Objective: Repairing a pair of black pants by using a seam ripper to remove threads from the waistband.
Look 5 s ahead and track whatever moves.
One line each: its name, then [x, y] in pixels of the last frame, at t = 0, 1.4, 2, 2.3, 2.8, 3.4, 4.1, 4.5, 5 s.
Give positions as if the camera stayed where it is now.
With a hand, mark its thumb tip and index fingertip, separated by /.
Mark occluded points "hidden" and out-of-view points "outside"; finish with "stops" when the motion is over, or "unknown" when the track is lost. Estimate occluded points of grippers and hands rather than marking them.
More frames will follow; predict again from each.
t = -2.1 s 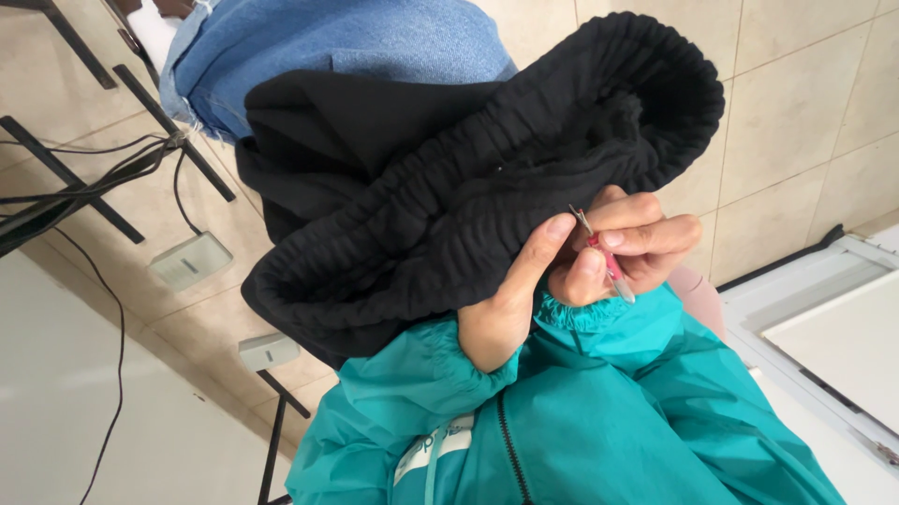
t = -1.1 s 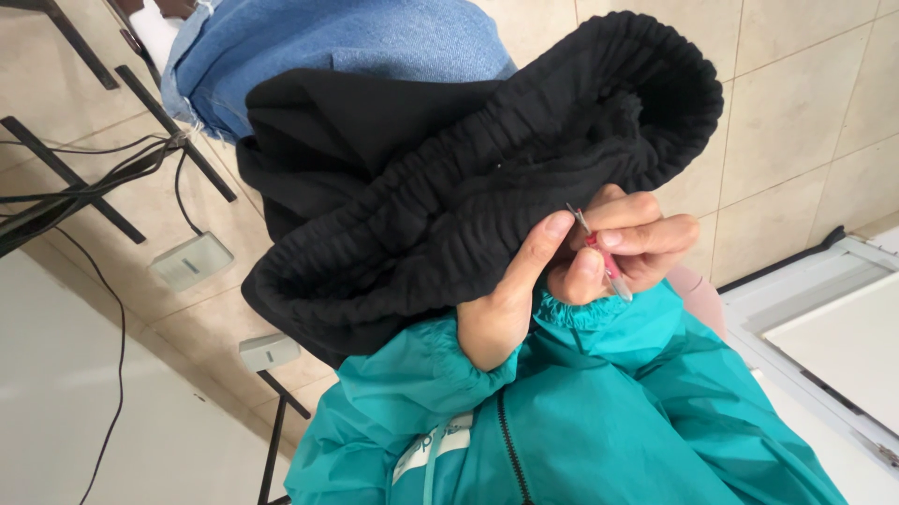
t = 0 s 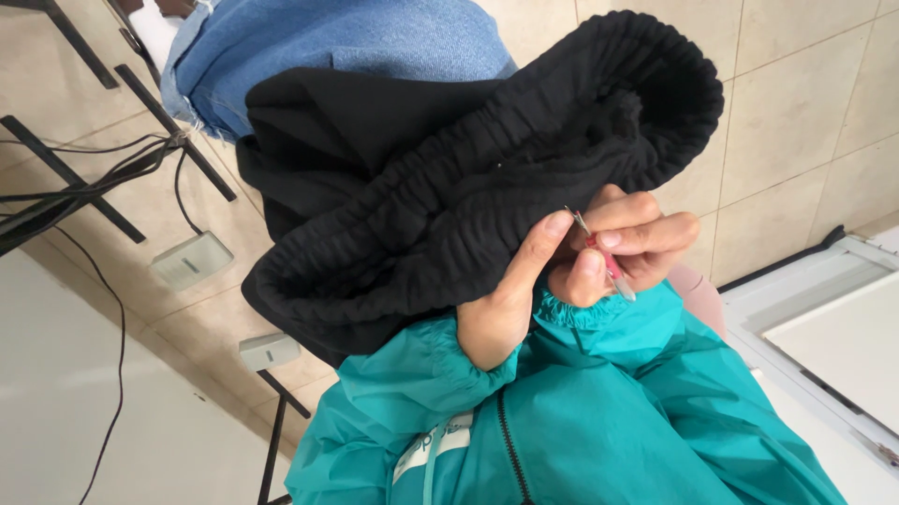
red-handled seam ripper: [601, 252] [597, 254] [598, 249] [595, 250] [599, 252] [593, 251] [599, 253] [636, 210] [646, 237]
right hand: [578, 250]/[624, 236] [574, 253]/[621, 237] [576, 250]/[621, 233] [571, 249]/[620, 236] [578, 251]/[620, 234] [570, 250]/[616, 236] [573, 249]/[616, 234] [560, 216]/[595, 205] [583, 199]/[613, 201]

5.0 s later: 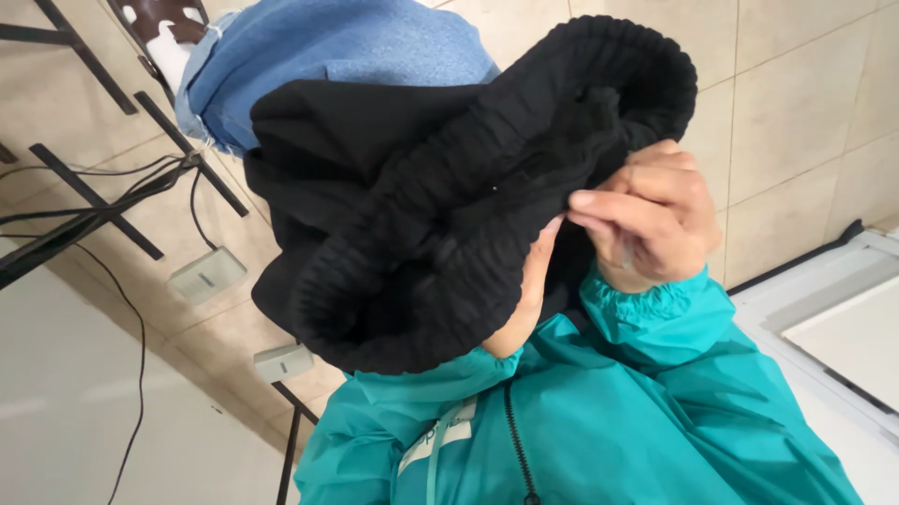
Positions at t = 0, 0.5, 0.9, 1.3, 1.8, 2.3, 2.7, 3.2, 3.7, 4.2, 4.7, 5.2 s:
black pants: [449, 198] [454, 194] [457, 197] [462, 192] [460, 189] [457, 186] [464, 181] [462, 180] [458, 189] [446, 189] [448, 189] [475, 194]
red-handled seam ripper: [628, 224] [659, 224] [617, 211] [636, 211] [627, 213] [683, 174] [633, 253] [613, 249] [659, 210] [636, 214] [615, 217] [726, 262]
left hand: [550, 222]/[542, 205] [556, 216]/[552, 196] [560, 215]/[554, 191] [557, 215]/[547, 192] [550, 218]/[545, 193] [566, 217]/[564, 195] [549, 209]/[553, 200] [551, 215]/[565, 203] [554, 215]/[559, 199] [445, 193]/[449, 180] [478, 202]/[479, 182] [584, 225]/[585, 194]
right hand: [566, 189]/[594, 190] [635, 165]/[644, 172] [574, 170]/[597, 176] [593, 172]/[606, 180] [561, 184]/[599, 179] [644, 141]/[653, 146] [616, 250]/[665, 224] [583, 238]/[630, 225] [632, 244]/[638, 220] [559, 240]/[573, 259] [548, 213]/[582, 210] [678, 246]/[680, 245]

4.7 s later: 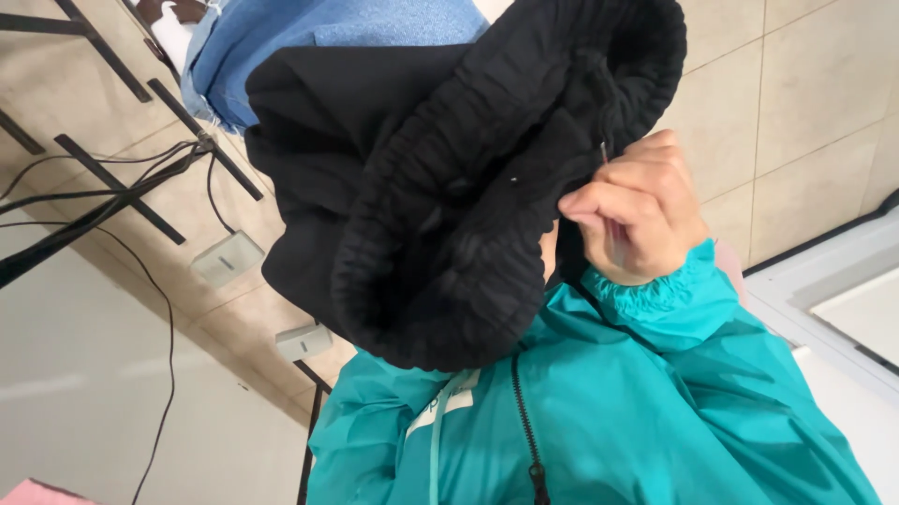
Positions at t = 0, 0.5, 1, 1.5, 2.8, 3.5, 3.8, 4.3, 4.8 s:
black pants: [449, 174] [468, 177] [462, 193] [449, 191] [442, 174] stops
red-handled seam ripper: [612, 196] [729, 239] [645, 179] [732, 133] [690, 114] [642, 197] [622, 213] [689, 166] [690, 117]
left hand: [480, 186]/[481, 166] [580, 206]/[580, 173] [527, 223]/[526, 185] [545, 205]/[548, 176] [547, 169]/[541, 146] [554, 193]/[534, 170] [546, 189]/[529, 165] [538, 185]/[525, 159] [542, 198]/[533, 164]
right hand: [544, 195]/[578, 189] [676, 223]/[681, 223] [600, 181]/[602, 154] [832, 173]/[738, 72] [728, 144]/[666, 110] [641, 211]/[667, 177] [609, 215]/[648, 190] [697, 210]/[678, 175] [600, 109]/[616, 129]

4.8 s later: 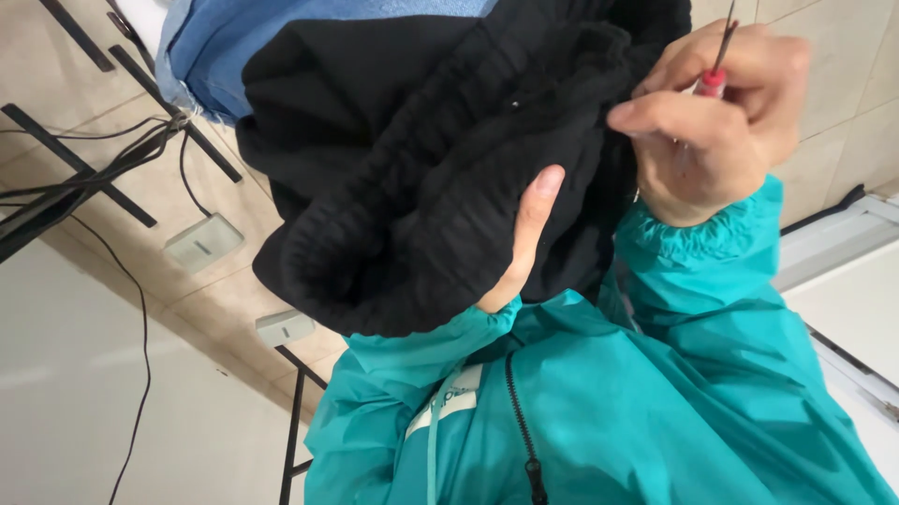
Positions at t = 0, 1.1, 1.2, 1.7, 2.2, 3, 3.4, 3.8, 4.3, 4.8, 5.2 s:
black pants: [440, 154] [458, 179] [457, 179] [472, 178] [475, 175] [495, 221] [503, 233] [521, 255] [508, 287] [518, 297] [455, 228]
red-handled seam ripper: [709, 87] [695, 113] [658, 106] hidden hidden [817, 243] [836, 302] outside outside outside [719, 227]
left hand: [551, 176]/[541, 139] [539, 178]/[553, 140] [538, 177]/[553, 145] [546, 181]/[553, 150] [514, 186]/[512, 161] [615, 257]/[624, 241] [645, 297]/[665, 278] [655, 330]/[675, 295] [639, 332]/[661, 304] [640, 352]/[656, 320] [374, 224]/[392, 170]
right hand: [612, 81]/[631, 100] [608, 136]/[623, 121] [581, 144]/[597, 124] [692, 43]/[672, 58] outside [634, 267]/[692, 242] [684, 238]/[688, 273] [719, 263]/[739, 294] [756, 229]/[763, 265] [781, 500]/[883, 371] [595, 287]/[631, 264]

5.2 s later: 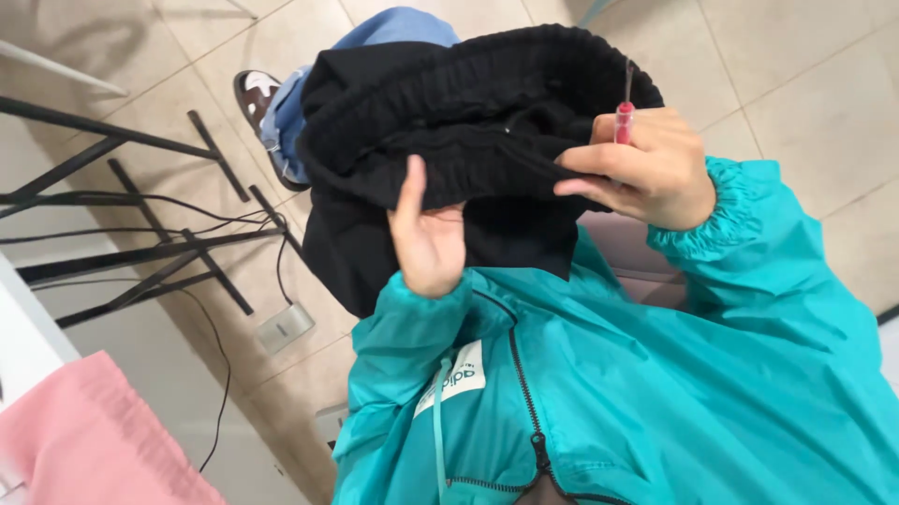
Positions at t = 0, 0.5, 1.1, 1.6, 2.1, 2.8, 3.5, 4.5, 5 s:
black pants: [452, 161] [451, 154] [461, 154] [483, 151] [475, 145] [436, 124] [430, 119] [437, 122] [440, 119]
red-handled seam ripper: [624, 121] [613, 47] [541, 25] [576, 39] [646, 51] [565, 111] [561, 129] [563, 111] [544, 118]
left hand: [402, 172]/[415, 141] [429, 303]/[447, 285] [483, 146]/[443, 110] [525, 135]/[495, 98] [505, 128]/[484, 110] [490, 130]/[487, 124] [488, 137]/[486, 127] [496, 139]/[489, 128] [502, 140]/[491, 121]
right hand: [557, 194]/[571, 161] [563, 127]/[575, 98] [503, 79]/[515, 60] [524, 90]/[536, 79] [684, 66]/[589, 98] [561, 104]/[577, 101] [556, 121]/[573, 113] [540, 116]/[550, 112] [521, 144]/[523, 128]

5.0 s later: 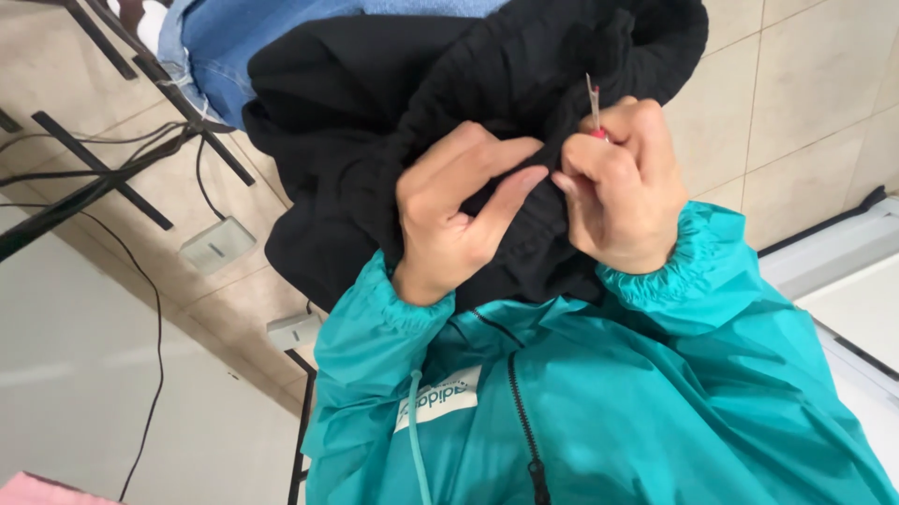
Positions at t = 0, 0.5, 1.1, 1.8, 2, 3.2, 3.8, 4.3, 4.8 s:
black pants: [449, 126] [458, 127] [472, 137] [495, 143] [490, 146] [513, 208] [509, 202] [497, 208] [502, 207]
red-handled seam ripper: [600, 133] [685, 129] [666, 160] [671, 158] [691, 156] [751, 172] [682, 282] [743, 253] [712, 251]
left hand: [541, 169]/[532, 147] [532, 168]/[528, 152] [551, 162]/[538, 152] [580, 183]/[568, 167] [587, 183]/[566, 170] [561, 213]/[547, 196] [589, 202]/[559, 194] [565, 201]/[563, 188] [572, 205]/[567, 183]
right hand: [555, 158]/[571, 149] [635, 127]/[650, 145] [607, 194]/[635, 182] [620, 155]/[636, 152] [643, 131]/[664, 124] [669, 126]/[737, 139] [582, 234]/[654, 252] [643, 185]/[689, 185] [621, 182]/[708, 237]

